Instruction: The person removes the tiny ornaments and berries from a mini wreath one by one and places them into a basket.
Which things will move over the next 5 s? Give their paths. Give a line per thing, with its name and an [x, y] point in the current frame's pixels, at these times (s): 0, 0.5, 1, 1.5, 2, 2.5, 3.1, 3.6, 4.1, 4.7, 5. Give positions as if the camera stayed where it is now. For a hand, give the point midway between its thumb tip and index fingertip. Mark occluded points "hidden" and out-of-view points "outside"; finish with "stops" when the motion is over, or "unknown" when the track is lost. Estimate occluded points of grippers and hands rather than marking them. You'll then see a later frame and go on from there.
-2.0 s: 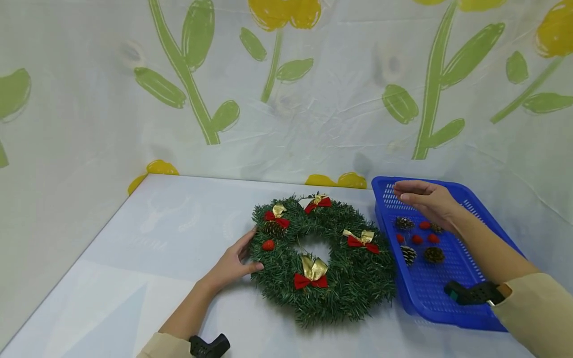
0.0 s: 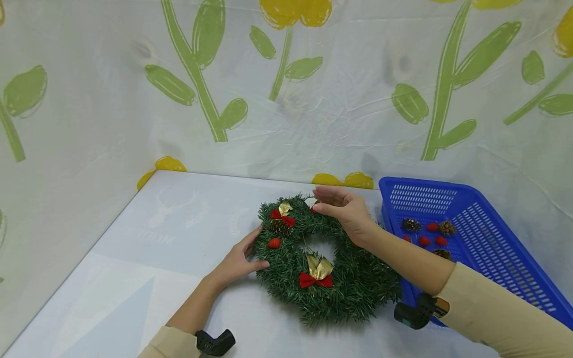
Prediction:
red berry ornament: [274, 243] [274, 243] [274, 243] [274, 243] [276, 242] [276, 242] [281, 230] [307, 213] [335, 215] [383, 213] [406, 211]
right hand: [314, 199] [284, 216] [269, 240] [269, 244] [271, 244] [269, 246] [277, 233] [307, 214] [335, 214] [385, 212] [408, 211]

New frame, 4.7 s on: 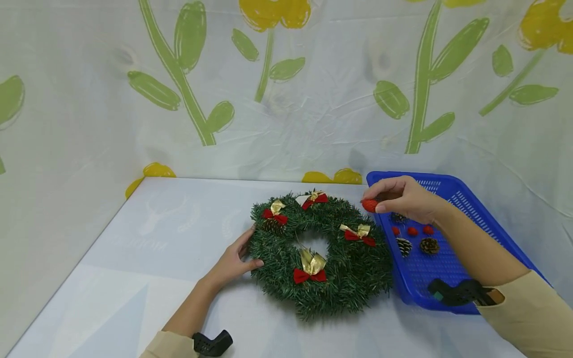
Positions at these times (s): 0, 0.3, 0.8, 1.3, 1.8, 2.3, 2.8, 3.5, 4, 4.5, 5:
red berry ornament: [370, 206] [392, 203] [420, 204] [439, 214] [446, 231] [442, 236] [440, 240] stops
right hand: [371, 204] [393, 202] [422, 204] [440, 218] [445, 234] [441, 239] [438, 244] [437, 224] [439, 211] [423, 205] [399, 204]

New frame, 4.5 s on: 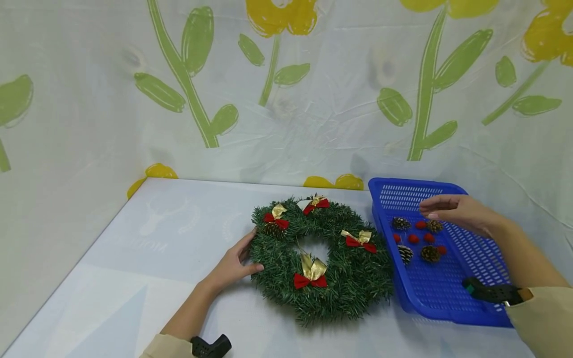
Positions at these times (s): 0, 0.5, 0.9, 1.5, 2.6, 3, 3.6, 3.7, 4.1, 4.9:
right hand: [424, 212] [400, 211] [378, 212] [343, 212] [277, 220] [270, 223] [269, 228] [270, 227] [270, 230] [274, 218]

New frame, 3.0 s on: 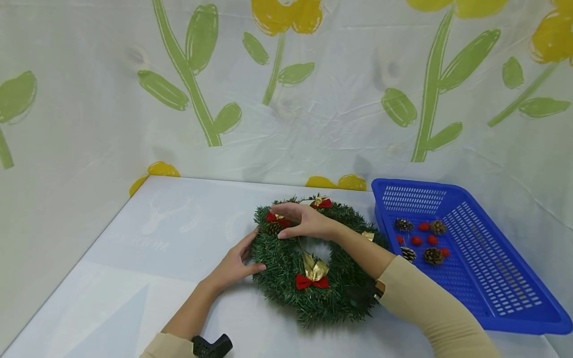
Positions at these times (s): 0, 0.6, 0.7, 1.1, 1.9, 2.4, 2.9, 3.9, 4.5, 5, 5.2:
white-tipped pine cone: [276, 230] [276, 230] [276, 230] [277, 229] [277, 219] [284, 216] [308, 211] [384, 221] [415, 241] [432, 259] [430, 267]
right hand: [273, 223] [272, 228] [272, 227] [272, 230] [277, 218] [288, 214] [310, 209] [386, 219] [419, 238] [435, 257] [433, 265]

